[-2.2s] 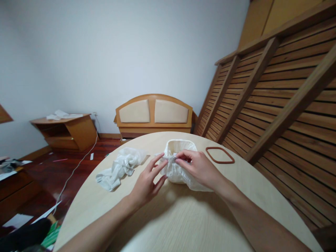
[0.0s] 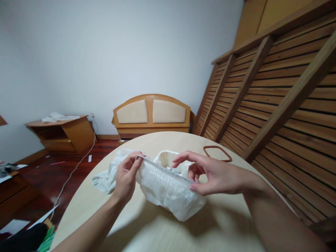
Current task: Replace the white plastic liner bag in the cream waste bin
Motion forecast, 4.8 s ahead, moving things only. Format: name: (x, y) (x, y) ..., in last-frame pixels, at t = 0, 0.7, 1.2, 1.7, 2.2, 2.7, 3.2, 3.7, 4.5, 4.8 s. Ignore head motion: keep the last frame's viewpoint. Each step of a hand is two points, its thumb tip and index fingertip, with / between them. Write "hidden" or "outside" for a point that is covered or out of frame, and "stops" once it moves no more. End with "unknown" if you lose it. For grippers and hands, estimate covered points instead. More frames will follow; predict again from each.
white plastic liner bag: (169, 189) (171, 178) (171, 172) (171, 170) (171, 165) (168, 171) (168, 170) (170, 173) (171, 168) (171, 174)
left hand: (142, 157)/(143, 158) (131, 149)/(129, 153) (124, 147)/(123, 151) (122, 149)/(121, 149) (123, 150)/(123, 149) (122, 153)/(120, 150) (124, 152)/(125, 150) (147, 164)/(148, 157) (124, 151)/(124, 148) (119, 153)/(119, 152)
right hand: (191, 191)/(173, 165) (205, 177)/(192, 158) (201, 154)/(204, 161) (206, 138)/(206, 141) (213, 133)/(211, 127) unknown

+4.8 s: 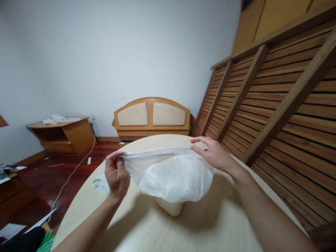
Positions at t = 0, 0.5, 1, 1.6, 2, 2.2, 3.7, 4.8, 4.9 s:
white plastic liner bag: (172, 175) (168, 177) (173, 173) (175, 174) (174, 174) (177, 175) (185, 177) (178, 171) (179, 171)
left hand: (122, 154)/(122, 153) (119, 156)/(120, 156) (149, 145)/(152, 138) (164, 147)/(166, 146) (171, 143)/(170, 147) (174, 146)/(173, 149) (181, 154)/(182, 154) (177, 151)/(181, 148) (178, 153)/(182, 151)
right hand: (191, 146)/(190, 143) (183, 154)/(181, 151) (187, 147)/(183, 146) (186, 149)/(182, 145) (182, 144)/(180, 143) (179, 144)/(178, 141) (184, 146)/(185, 146) (182, 155)/(176, 143) (181, 156)/(176, 141)

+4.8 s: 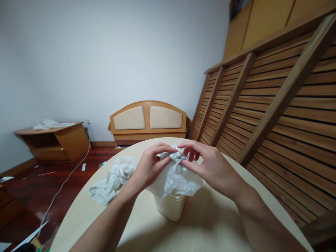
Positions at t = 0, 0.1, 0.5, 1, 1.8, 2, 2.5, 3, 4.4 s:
white plastic liner bag: (177, 176) (179, 176) (180, 174) (183, 171) (189, 164) (190, 163) (192, 161) (187, 169) (209, 144)
cream waste bin: (170, 205) (170, 205) (170, 205) (170, 205) (172, 200) (172, 200) (173, 196) (175, 196) (187, 184)
left hand: (176, 156)/(179, 153) (177, 158)/(181, 156) (173, 153)/(171, 146) (179, 157)/(173, 146) (183, 183)/(183, 165) (183, 183)/(184, 163) (178, 173)/(178, 172) (171, 175)/(180, 174) (190, 177)/(181, 146)
right hand: (181, 160)/(175, 148) (180, 161)/(175, 146) (186, 156)/(177, 147) (186, 149)/(183, 146) unknown

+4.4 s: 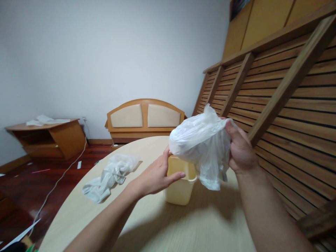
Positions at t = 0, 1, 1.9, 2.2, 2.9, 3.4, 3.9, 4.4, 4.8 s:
white plastic liner bag: (204, 142) (212, 170) (197, 192) (190, 200) (173, 212) (180, 212) (163, 203) (162, 194) (166, 194)
cream waste bin: (180, 182) (168, 168) (165, 159) stops
left hand: (184, 175)/(176, 144) (172, 164)/(170, 151) (173, 159)/(172, 146) (182, 194)/(177, 163) (172, 217)/(167, 182) outside/(179, 207) (154, 215)/(152, 204) (157, 214)/(158, 187) (158, 220)/(166, 193)
right hand: (227, 119)/(217, 120) (207, 149)/(201, 145) (183, 168)/(177, 164) (174, 177)/(169, 172) (180, 215)/(170, 174) (172, 223)/(167, 192) (189, 202)/(172, 186) (207, 181)/(195, 179) (202, 188)/(196, 178)

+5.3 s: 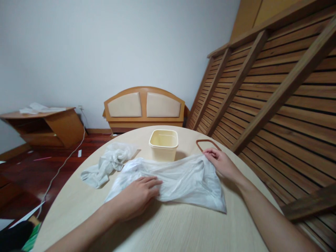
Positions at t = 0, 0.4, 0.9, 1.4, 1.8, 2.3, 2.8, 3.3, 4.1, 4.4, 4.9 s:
white plastic liner bag: (171, 181) (169, 183) (168, 186) (169, 189) (174, 197) (174, 195) (178, 199) (174, 204) (173, 206) (172, 207) (167, 202)
left hand: (151, 194)/(159, 197) (162, 212)/(174, 198) (171, 225)/(179, 205) (180, 237)/(190, 241) outside outside/(200, 238) (173, 249)/(179, 214) (148, 174)/(153, 169) (152, 189)/(154, 166) (148, 206)/(157, 176) (164, 226)/(171, 182)
right hand: (203, 153)/(202, 154) (200, 168)/(196, 164) (211, 152)/(204, 154) (210, 157)/(211, 155) (208, 158)/(207, 156) (214, 154)/(214, 156) (200, 155)/(198, 155) (185, 176)/(186, 179) (189, 170)/(181, 164) (177, 187)/(174, 167) outside/(163, 190)

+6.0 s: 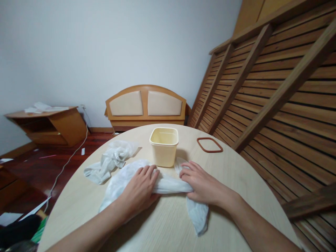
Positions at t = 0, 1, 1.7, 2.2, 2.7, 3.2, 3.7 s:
white plastic liner bag: (163, 185) (137, 178) (131, 184) (131, 182) (130, 182) (128, 180) (131, 179)
left hand: (158, 193)/(160, 175) (163, 189)/(156, 192) (161, 196)/(169, 189) (163, 191)/(162, 195) (171, 197)/(167, 198) (162, 172)/(158, 188) (162, 177)/(170, 168)
right hand: (189, 192)/(183, 187) (201, 179)/(192, 181) (184, 193)/(184, 187) (182, 200)/(178, 179) (178, 192)/(168, 184) (178, 178)/(175, 177) (169, 184)/(166, 185)

